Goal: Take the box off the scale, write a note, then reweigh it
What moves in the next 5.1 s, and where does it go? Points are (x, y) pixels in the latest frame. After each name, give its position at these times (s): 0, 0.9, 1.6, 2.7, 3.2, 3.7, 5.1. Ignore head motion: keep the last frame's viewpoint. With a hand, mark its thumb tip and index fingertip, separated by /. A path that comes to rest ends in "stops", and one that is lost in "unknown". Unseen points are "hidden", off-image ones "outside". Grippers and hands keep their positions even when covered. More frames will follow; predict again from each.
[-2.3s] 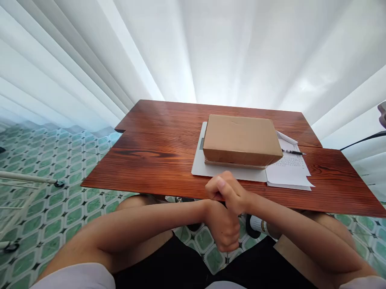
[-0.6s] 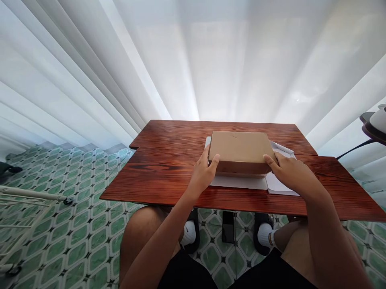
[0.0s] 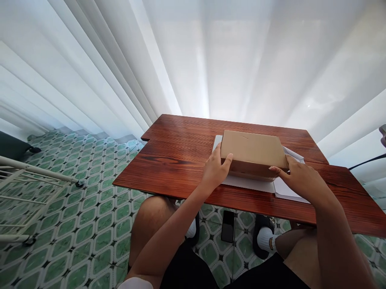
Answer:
brown cardboard box: (253, 153) (231, 139) (187, 136) (185, 145) (184, 145) (184, 146) (181, 145)
left hand: (231, 154)/(222, 142) (201, 138)/(198, 128) (155, 130)/(153, 123) (162, 137)/(156, 137) (160, 141)/(154, 141) (160, 142)/(154, 143) (227, 166)/(234, 161)
right hand: (270, 166)/(282, 165) (247, 156)/(257, 143) (201, 150)/(212, 140) (195, 157)/(205, 146) (193, 157)/(203, 147) (192, 158)/(202, 145) (232, 178)/(233, 181)

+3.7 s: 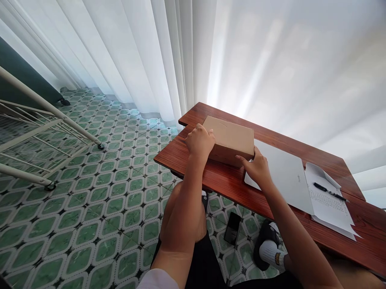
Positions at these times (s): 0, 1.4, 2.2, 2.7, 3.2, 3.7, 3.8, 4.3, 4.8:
black pen: (329, 191) (329, 191) (329, 191) (329, 191) (329, 191) (321, 187) (322, 187) (344, 198) (371, 214)
left hand: (211, 131)/(202, 130) (291, 176)/(298, 173) (293, 202)/(302, 203) (288, 205)/(297, 215) (315, 231)/(334, 245) (345, 249)/(357, 248) (341, 245)/(351, 244) (337, 245)/(344, 243) (339, 246)/(341, 242)
right hand: (238, 155)/(246, 145) (279, 187)/(275, 190) (289, 201)/(293, 210) (304, 192)/(302, 195) (342, 196)/(338, 191) (337, 197)/(333, 192) (338, 196)/(333, 192) (350, 194)/(345, 190) (336, 198)/(342, 208)

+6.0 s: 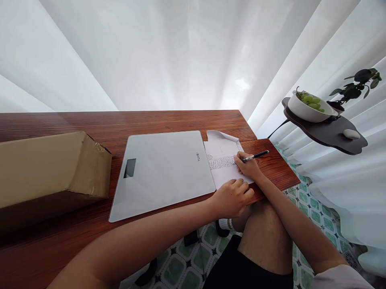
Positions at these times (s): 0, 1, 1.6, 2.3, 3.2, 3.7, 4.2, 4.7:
brown cardboard box: (53, 178) (53, 178) (53, 178) (53, 178) (53, 178) (53, 178) (53, 178) (30, 184)
black pen: (253, 157) (254, 156) (252, 156) (230, 156) (224, 162) stops
left hand: (245, 202)/(245, 197) (245, 201)/(245, 197) (244, 201)/(245, 197) (247, 202)/(249, 197) (194, 212)/(198, 204) (105, 215)/(120, 200) outside outside
right hand: (233, 156)/(240, 164) (235, 156)/(241, 164) (234, 158)/(241, 164) (237, 152)/(235, 146) (227, 156)/(224, 156) (212, 160)/(211, 160) (85, 162)/(90, 132) (31, 189)/(100, 144)

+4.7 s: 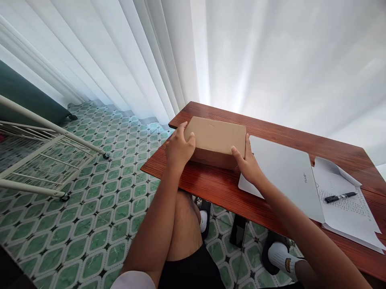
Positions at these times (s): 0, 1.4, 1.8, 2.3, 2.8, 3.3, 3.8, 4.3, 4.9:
brown cardboard box: (215, 142) (217, 137) (225, 136) (249, 143) (289, 149) (307, 150) (322, 153) (310, 160) (307, 164)
left hand: (192, 134)/(188, 123) (189, 133)/(188, 121) (191, 133)/(193, 121) (211, 140)/(215, 128) (249, 141)/(255, 128) (265, 144)/(273, 133) (287, 154)/(292, 138) (281, 157)/(282, 143) (274, 159)/(278, 147)

